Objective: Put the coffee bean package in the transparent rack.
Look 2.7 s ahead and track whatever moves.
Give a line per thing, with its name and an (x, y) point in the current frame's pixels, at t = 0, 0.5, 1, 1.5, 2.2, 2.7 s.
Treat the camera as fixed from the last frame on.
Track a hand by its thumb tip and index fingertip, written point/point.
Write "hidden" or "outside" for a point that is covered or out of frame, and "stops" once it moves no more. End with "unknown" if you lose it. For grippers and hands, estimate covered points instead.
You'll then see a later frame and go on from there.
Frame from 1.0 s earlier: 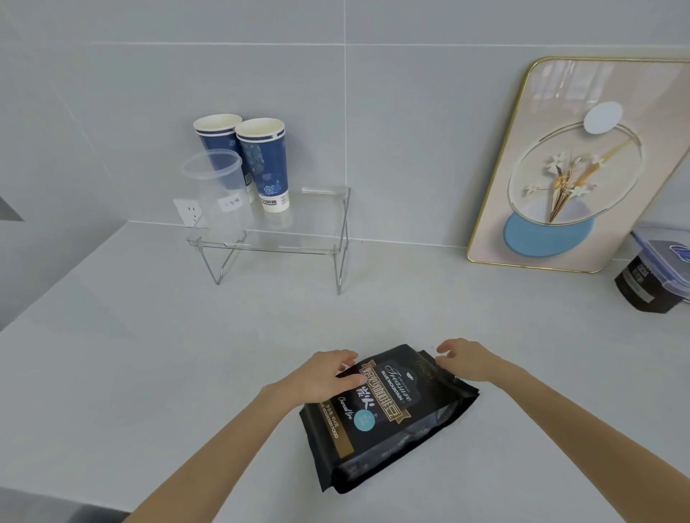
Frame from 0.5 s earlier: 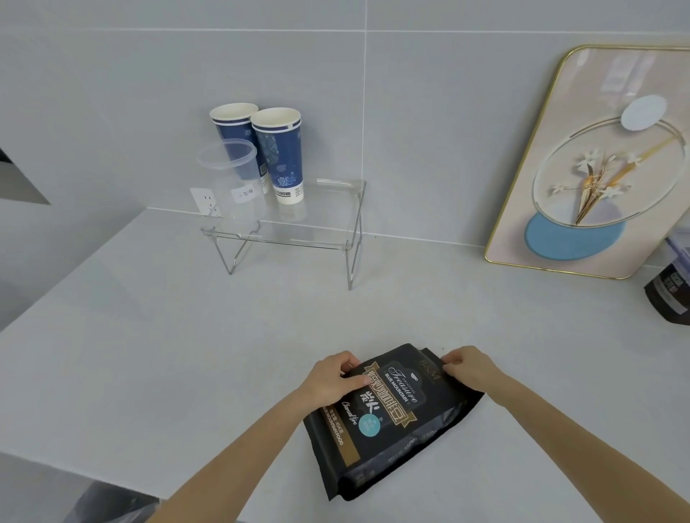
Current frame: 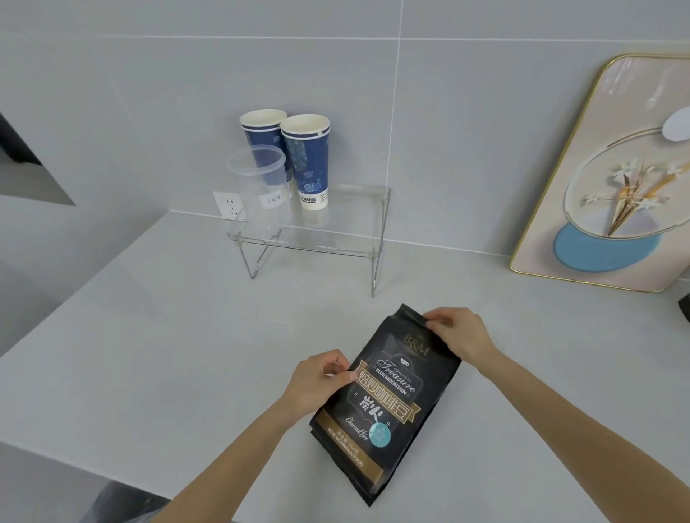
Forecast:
black coffee bean package: (385, 401) (335, 299) (319, 292) (327, 291) (329, 216) (344, 146)
left hand: (356, 366)/(346, 371) (301, 312)/(296, 318) (295, 279)/(281, 284) (301, 296)/(301, 288) (299, 210)/(303, 218) (316, 141)/(320, 146)
right hand: (427, 317)/(418, 313) (340, 237)/(329, 234) (342, 253)/(357, 223) (349, 293)/(356, 285) (360, 206)/(363, 206) (374, 135)/(375, 139)

